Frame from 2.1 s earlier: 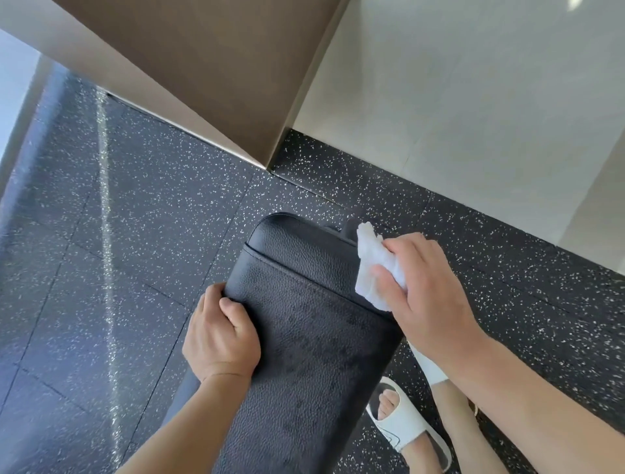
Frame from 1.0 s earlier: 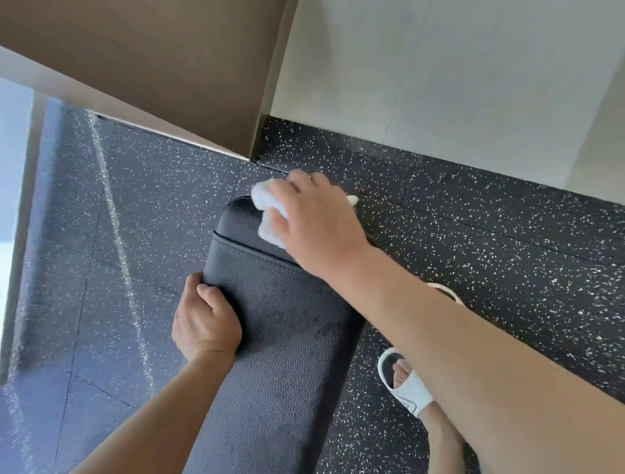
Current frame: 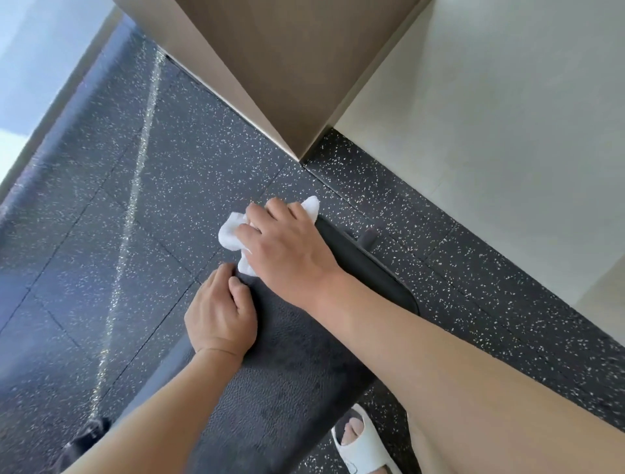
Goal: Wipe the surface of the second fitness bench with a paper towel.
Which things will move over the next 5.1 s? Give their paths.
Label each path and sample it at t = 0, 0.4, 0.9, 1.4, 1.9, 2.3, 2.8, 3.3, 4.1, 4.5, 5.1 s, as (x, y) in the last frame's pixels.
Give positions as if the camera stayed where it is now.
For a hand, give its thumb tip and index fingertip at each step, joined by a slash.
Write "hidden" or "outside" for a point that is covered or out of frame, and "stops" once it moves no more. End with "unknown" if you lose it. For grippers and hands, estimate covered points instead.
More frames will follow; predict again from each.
white paper towel: (249, 233) (282, 272) (279, 328) (250, 322) (272, 342) (208, 421) (261, 322) (312, 296) hidden hidden hidden
left hand: (230, 281)/(234, 291) (230, 280)/(240, 276) (238, 327)/(225, 289) (196, 439)/(178, 400) (191, 442)/(177, 402) (190, 444)/(177, 402) (192, 442)/(177, 401) (192, 461)/(178, 418) unknown
right hand: (254, 239)/(248, 235) (290, 288)/(279, 274) (283, 343)/(275, 324) (252, 335)/(253, 312) (279, 358)/(274, 330) (216, 441)/(205, 420) (261, 346)/(264, 319) (325, 307)/(315, 286) unknown

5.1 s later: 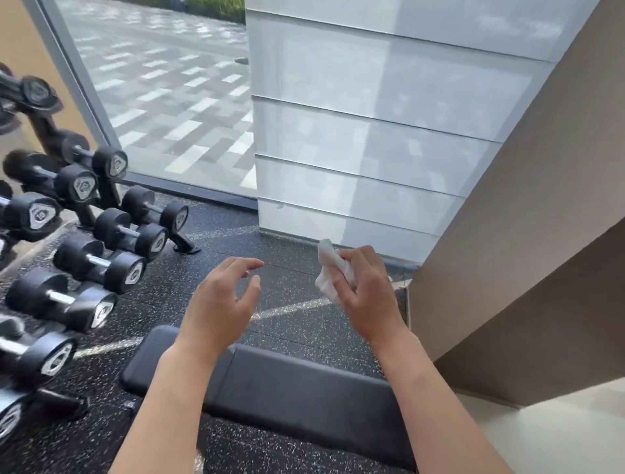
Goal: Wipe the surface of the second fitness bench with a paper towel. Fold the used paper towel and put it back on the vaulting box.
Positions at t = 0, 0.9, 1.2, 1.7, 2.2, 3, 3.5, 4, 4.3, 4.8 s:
white paper towel: (333, 271) (280, 283) (178, 341) outside hidden hidden hidden hidden hidden hidden
left hand: (254, 280)/(262, 266) (196, 357)/(191, 333) outside/(13, 458) unknown
right hand: (334, 269)/(338, 261) (282, 280)/(279, 270) (174, 338)/(173, 323) outside unknown

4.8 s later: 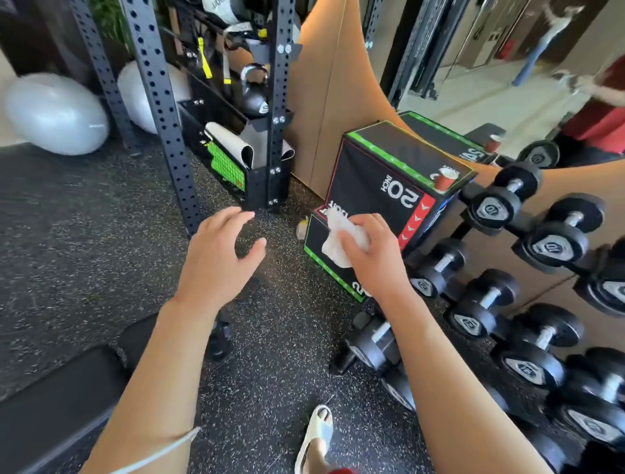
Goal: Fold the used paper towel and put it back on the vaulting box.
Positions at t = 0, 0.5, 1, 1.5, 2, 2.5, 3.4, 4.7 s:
white paper towel: (343, 237) (367, 181) (369, 156) (348, 120) (371, 119) (411, 125) (400, 146) (414, 143)
left hand: (260, 239)/(251, 213) (311, 177)/(302, 161) (320, 142)/(316, 131) (307, 108)/(307, 102) (337, 103)/(339, 98) (390, 104)/(392, 99) (394, 124)/(399, 123) (411, 132)/(414, 134)
right hand: (344, 233)/(346, 227) (370, 176)/(370, 173) (371, 151)/(372, 151) (349, 116)/(351, 117) (372, 115)/(374, 116) (412, 123)/(413, 124) (404, 143)/(404, 146) (426, 149)/(425, 146)

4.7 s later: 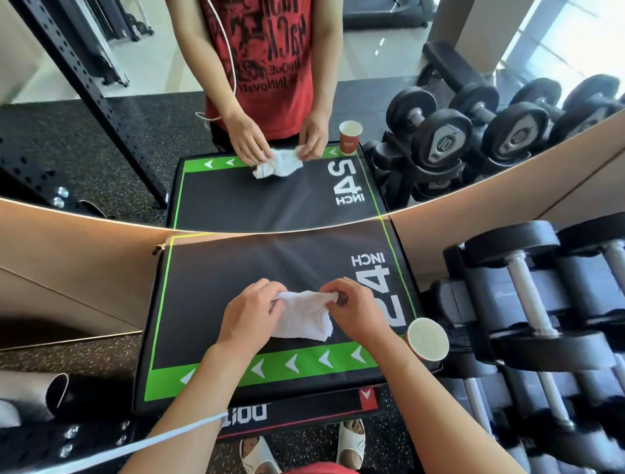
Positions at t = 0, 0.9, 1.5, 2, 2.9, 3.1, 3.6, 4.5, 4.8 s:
white paper towel: (304, 314) (284, 287) (282, 311) (283, 311) (252, 319) (245, 328) stops
left hand: (277, 299)/(284, 296) (255, 284)/(263, 280) (263, 334)/(268, 338) (271, 323)/(272, 296) (237, 338)/(240, 320) (231, 346)/(237, 327) (241, 364)/(228, 353) (238, 357)/(237, 321) (233, 368)/(236, 328)
right hand: (333, 302)/(323, 295) (313, 283)/(302, 278) (327, 335)/(306, 332) (305, 316)/(296, 296) (265, 340)/(266, 323) (261, 345)/(261, 325) (271, 353)/(275, 339) (267, 340)/(259, 306) (266, 349)/(252, 323)

